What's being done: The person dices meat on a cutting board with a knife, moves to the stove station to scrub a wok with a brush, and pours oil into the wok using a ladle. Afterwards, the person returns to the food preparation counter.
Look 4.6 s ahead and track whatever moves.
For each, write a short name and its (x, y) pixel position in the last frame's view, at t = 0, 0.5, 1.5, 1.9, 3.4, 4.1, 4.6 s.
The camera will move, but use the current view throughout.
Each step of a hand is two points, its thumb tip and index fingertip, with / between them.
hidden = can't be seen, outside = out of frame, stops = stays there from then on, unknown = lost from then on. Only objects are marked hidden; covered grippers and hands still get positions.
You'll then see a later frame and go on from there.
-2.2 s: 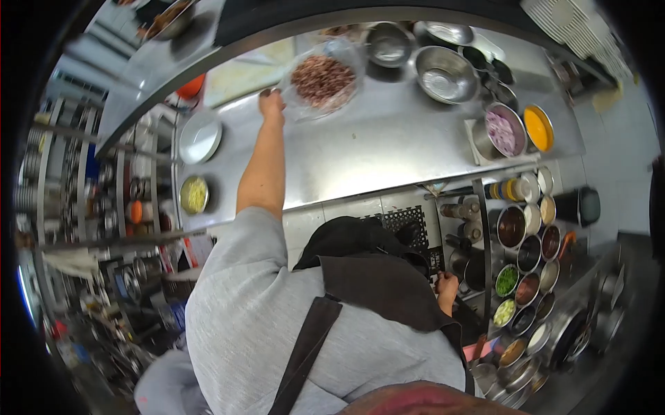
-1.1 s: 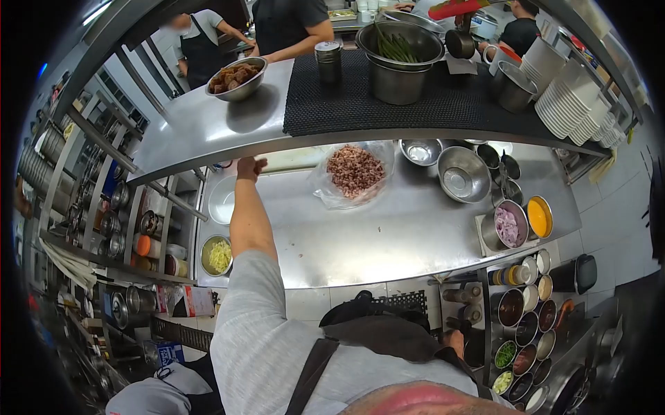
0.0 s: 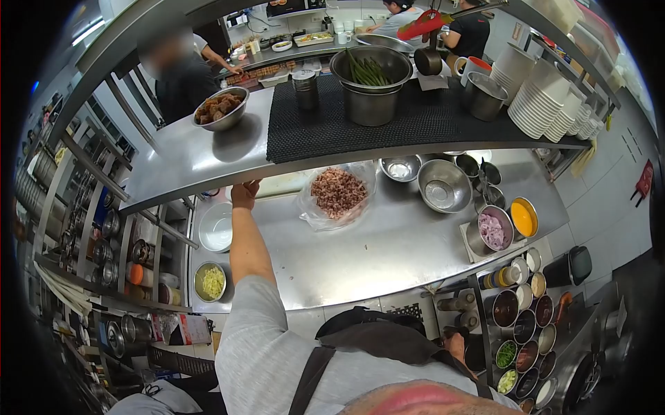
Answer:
left hand: (240, 173)/(247, 172) (243, 175)/(239, 175) (286, 196)/(304, 162) (258, 116)/(276, 111) (268, 205)/(270, 201) (309, 253)/(295, 237) (310, 254)/(295, 236)
right hand: (444, 337)/(447, 337) (439, 333)/(441, 333) (438, 331)/(440, 331) (432, 326)/(433, 328) (437, 333)/(439, 334) (434, 326)/(436, 330) (431, 328)/(434, 330)

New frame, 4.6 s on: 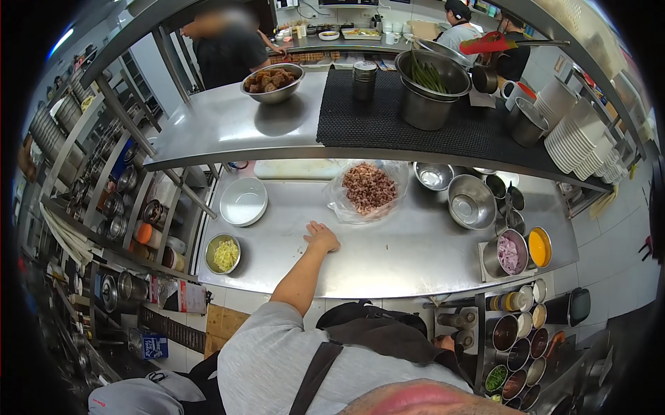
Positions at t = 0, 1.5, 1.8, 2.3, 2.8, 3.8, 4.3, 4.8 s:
left hand: (331, 243)/(319, 224) (331, 245)/(317, 224) (330, 245)/(318, 224) (331, 243)/(319, 224) (331, 243)/(323, 227) (353, 268)/(346, 255) (357, 262)/(351, 255) (365, 260)/(354, 253)
right hand: (435, 338)/(436, 341) (434, 329)/(440, 325) (437, 335)/(439, 331) (435, 341)/(436, 338) (437, 344)/(438, 340) (434, 354)/(434, 351) (442, 346)/(443, 342) (469, 318)/(466, 317)

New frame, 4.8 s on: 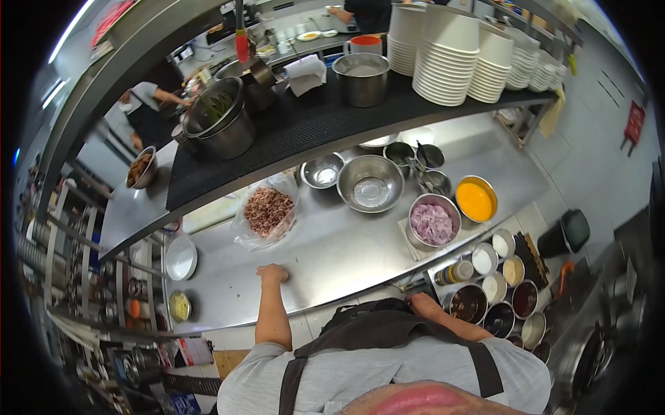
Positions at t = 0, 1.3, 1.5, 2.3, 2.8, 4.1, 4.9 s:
left hand: (281, 277)/(273, 274) (276, 274)/(270, 267) (279, 276)/(274, 272) (285, 269)/(268, 260) (291, 268)/(266, 258) (275, 310)/(271, 299) (372, 403)/(376, 403)
right hand: (408, 305)/(406, 304) (347, 288)/(349, 285) (347, 245)/(350, 242) (311, 152)/(314, 127) (316, 146)/(318, 129) (276, 202)/(277, 196) (261, 367)/(259, 364)

